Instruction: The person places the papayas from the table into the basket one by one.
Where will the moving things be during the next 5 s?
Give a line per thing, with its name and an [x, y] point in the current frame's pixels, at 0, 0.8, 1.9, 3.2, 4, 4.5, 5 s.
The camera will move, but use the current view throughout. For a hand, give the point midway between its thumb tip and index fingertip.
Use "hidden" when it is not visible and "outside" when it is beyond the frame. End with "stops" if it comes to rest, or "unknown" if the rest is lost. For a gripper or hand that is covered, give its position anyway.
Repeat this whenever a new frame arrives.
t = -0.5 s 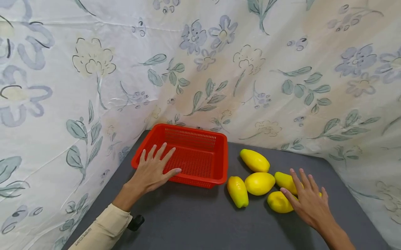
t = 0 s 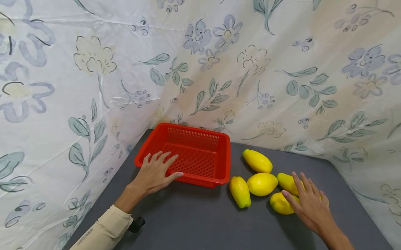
yellow papaya: hidden [311, 202] [311, 202] [318, 201] [302, 188] [288, 182] [267, 180]
right hand: [291, 182] [304, 186] [330, 198] [329, 195] [312, 180] [296, 175] [275, 171]

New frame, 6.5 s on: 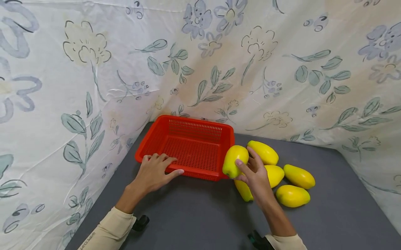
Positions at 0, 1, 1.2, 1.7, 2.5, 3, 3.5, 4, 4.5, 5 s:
yellow papaya: [236, 161] [192, 148] stops
right hand: [245, 153] [248, 160] [251, 161] [261, 166] [283, 174] [297, 178] [311, 181] [312, 184] [302, 185] [296, 187]

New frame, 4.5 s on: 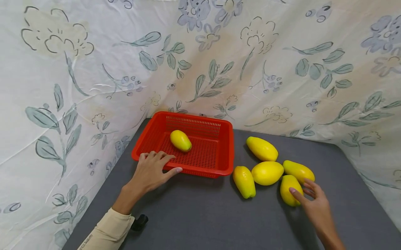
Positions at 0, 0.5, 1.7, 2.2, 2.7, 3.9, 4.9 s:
yellow papaya: [291, 190] [292, 191] [292, 186] [287, 181] [279, 174] [243, 158] [180, 151]
right hand: [303, 181] [296, 183] [300, 179] [293, 174] [284, 169] [247, 154] [246, 158]

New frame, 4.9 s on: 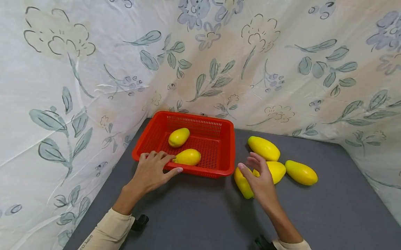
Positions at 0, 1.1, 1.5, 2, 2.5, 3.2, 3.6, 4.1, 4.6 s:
yellow papaya: [244, 183] [244, 183] [244, 183] [245, 181] [246, 181] [247, 180] [248, 177] [250, 173] [250, 168]
right hand: [247, 158] [252, 163] [252, 166] [248, 173] [248, 179] [250, 177] [251, 172] [255, 168] [256, 163]

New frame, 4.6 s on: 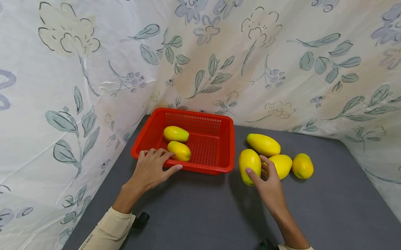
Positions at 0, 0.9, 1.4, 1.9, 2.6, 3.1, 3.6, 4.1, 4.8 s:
yellow papaya: [250, 167] [239, 159] [195, 154] stops
right hand: [256, 161] [246, 155] [246, 156] [254, 158] [260, 160] [270, 161] [284, 163] [289, 166] [287, 166]

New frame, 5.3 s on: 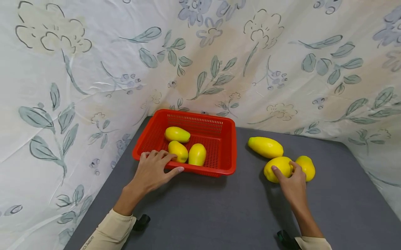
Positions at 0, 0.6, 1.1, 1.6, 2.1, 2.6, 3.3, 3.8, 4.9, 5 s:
plump yellow papaya: [278, 169] [277, 169] [278, 170] [277, 172] [273, 167] [267, 162] [254, 156] [244, 155] [201, 150] [201, 150]
right hand: [286, 164] [283, 163] [284, 165] [286, 168] [282, 162] [275, 157] [262, 153] [250, 152] [255, 153] [257, 154]

